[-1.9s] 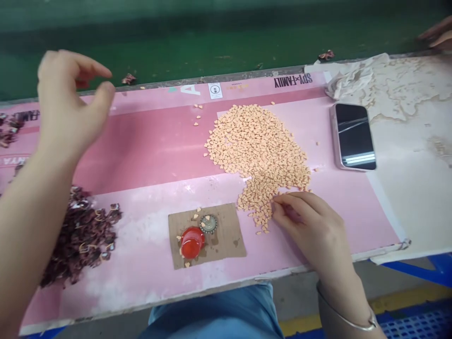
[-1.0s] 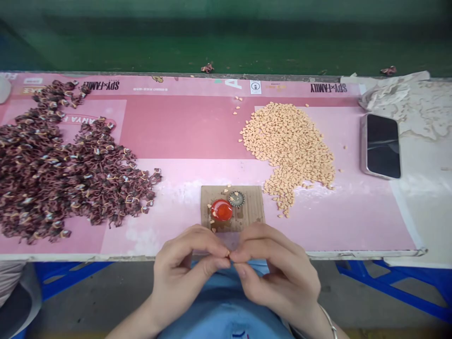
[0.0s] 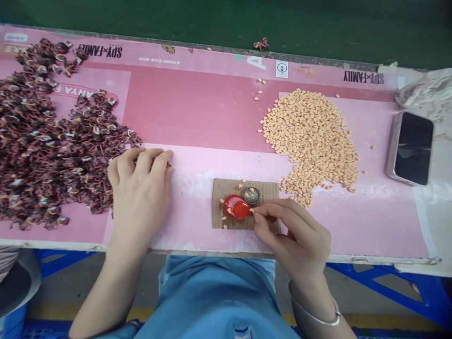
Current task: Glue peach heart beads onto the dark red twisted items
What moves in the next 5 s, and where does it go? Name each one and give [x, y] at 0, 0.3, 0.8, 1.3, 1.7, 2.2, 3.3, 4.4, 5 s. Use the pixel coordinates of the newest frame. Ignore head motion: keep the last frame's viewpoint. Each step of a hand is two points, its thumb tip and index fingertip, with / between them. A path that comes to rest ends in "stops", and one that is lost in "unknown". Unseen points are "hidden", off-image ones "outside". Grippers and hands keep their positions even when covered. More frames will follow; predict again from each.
dark red twisted item: hidden [167, 172] [225, 253] [229, 245] [203, 157] [192, 32] outside stops
dark red twisted item: hidden hidden hidden hidden hidden hidden [152, 157] [224, 227] hidden
peach heart bead: [251, 210] [250, 208] [253, 254] [243, 249] [222, 155] hidden hidden hidden hidden
peach heart bead: hidden hidden hidden hidden hidden hidden [285, 219] [229, 245] [251, 210]
left hand: [167, 166]/[174, 152] [173, 173]/[178, 165] [226, 251]/[219, 239] [241, 247]/[229, 236] [213, 152]/[206, 146] [200, 30]/[176, 23] [141, 166]/[149, 166] [220, 236]/[225, 244] [193, 225]/[208, 214]
right hand: [260, 207]/[253, 217] [257, 206]/[253, 215] [258, 236]/[254, 256] unknown

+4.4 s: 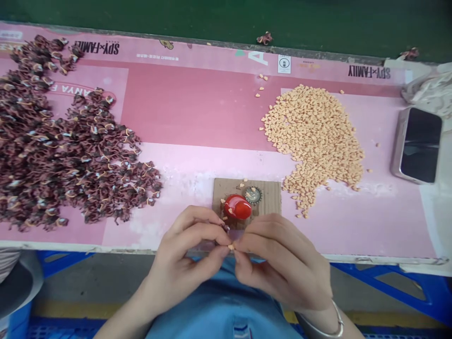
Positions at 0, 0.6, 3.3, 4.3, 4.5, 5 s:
dark red twisted item: [225, 228] hidden [311, 22] stops
peach heart bead: [231, 247] [253, 211] hidden hidden hidden hidden
left hand: [221, 237]/[227, 246] [193, 227]/[209, 215] [118, 127]/[130, 132] unknown
right hand: [240, 236]/[233, 253] [262, 207]/[257, 219] [342, 218]/[337, 213] [318, 202]/[310, 203] [315, 201]/[308, 201] [324, 212]/[311, 213]

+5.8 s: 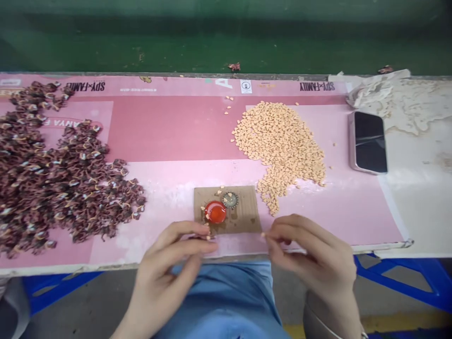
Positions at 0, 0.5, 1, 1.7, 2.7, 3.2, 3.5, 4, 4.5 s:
dark red twisted item: [207, 236] [217, 240] [209, 238] [168, 229] [199, 239] [202, 242] [205, 240] [174, 120] [157, 64]
peach heart bead: [263, 235] [221, 255] [213, 248] [227, 214] [212, 239] [202, 238] [209, 239] [174, 119] hidden
left hand: [194, 244]/[214, 252] [207, 248]/[215, 256] [200, 242]/[210, 249] [168, 234]/[167, 221] [190, 247]/[196, 260] [193, 251]/[196, 261] [197, 253]/[201, 265] [174, 124]/[161, 115] [157, 66]/[142, 55]
right hand: [270, 228]/[267, 239] [229, 245]/[223, 256] [222, 241]/[216, 252] [233, 211]/[229, 221] [221, 228]/[213, 243] [211, 242]/[204, 240] [226, 246]/[207, 242] [289, 206]/[285, 205] [284, 208]/[278, 209]

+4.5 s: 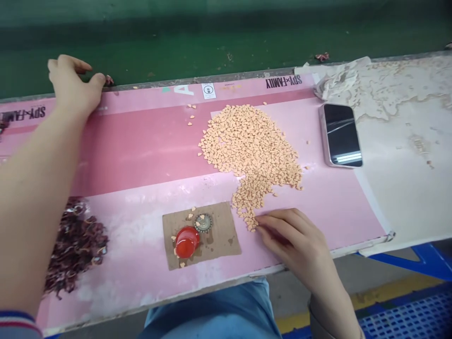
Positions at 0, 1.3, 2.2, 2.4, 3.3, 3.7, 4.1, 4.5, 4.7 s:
dark red twisted item: [108, 81] [290, 66] stops
dark red twisted item: hidden hidden hidden hidden [85, 261] [114, 299] outside [144, 330] [149, 325]
peach heart bead: [256, 225] [190, 325] [188, 281] [192, 248] [208, 243] [213, 253] [208, 270] [179, 328] [169, 321]
left hand: [111, 82]/[90, 73] [188, 321]/[198, 334] [142, 285]/[148, 272] [116, 258]/[119, 246] [106, 260]/[119, 251] [132, 306]/[144, 283] [130, 331]/[143, 316] [152, 319]/[181, 280] [158, 323]/[183, 282]
right hand: [263, 224]/[257, 225] [200, 314]/[189, 321] [196, 269]/[188, 288] [202, 243]/[195, 258] [215, 241]/[211, 251] [220, 245]/[215, 260] [217, 257]/[209, 282] [185, 303]/[180, 329] [181, 304]/[175, 323]

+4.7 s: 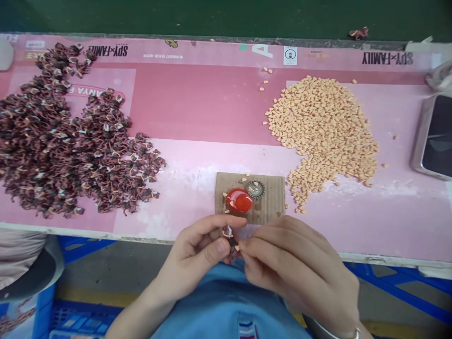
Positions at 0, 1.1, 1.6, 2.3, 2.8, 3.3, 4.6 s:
dark red twisted item: [230, 241] [190, 69] [210, 12] stops
dark red twisted item: hidden hidden hidden hidden hidden [144, 194] [166, 244]
peach heart bead: [237, 248] [187, 77] hidden hidden hidden hidden hidden
peach heart bead: hidden hidden hidden [262, 248] [235, 253] [256, 205] [267, 206]
left hand: [231, 244]/[244, 225] [182, 65]/[177, 66] outside/[159, 11] [256, 242]/[255, 248] [238, 247]/[233, 256] [145, 195]/[146, 186] [157, 257]/[185, 243]
right hand: [250, 238]/[242, 251] [308, 214]/[298, 211] [329, 212]/[313, 204] [267, 241]/[270, 258] [239, 246]/[236, 256] [266, 203]/[260, 211] [275, 206]/[270, 218]

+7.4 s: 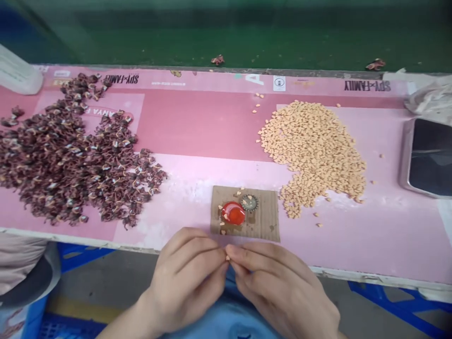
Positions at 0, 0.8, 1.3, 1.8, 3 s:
dark red twisted item: hidden hidden [152, 191] [183, 241] [175, 235]
peach heart bead: [228, 258] [245, 233] [244, 216] [244, 224] [247, 218]
left hand: [215, 248]/[228, 263] [183, 222]/[188, 210] [157, 195]/[158, 196] [175, 240]/[175, 245] [185, 234]/[192, 231]
right hand: [236, 260]/[232, 284] [248, 227]/[244, 240] [252, 213]/[243, 224] [252, 222]/[241, 232] [255, 216]/[249, 225]

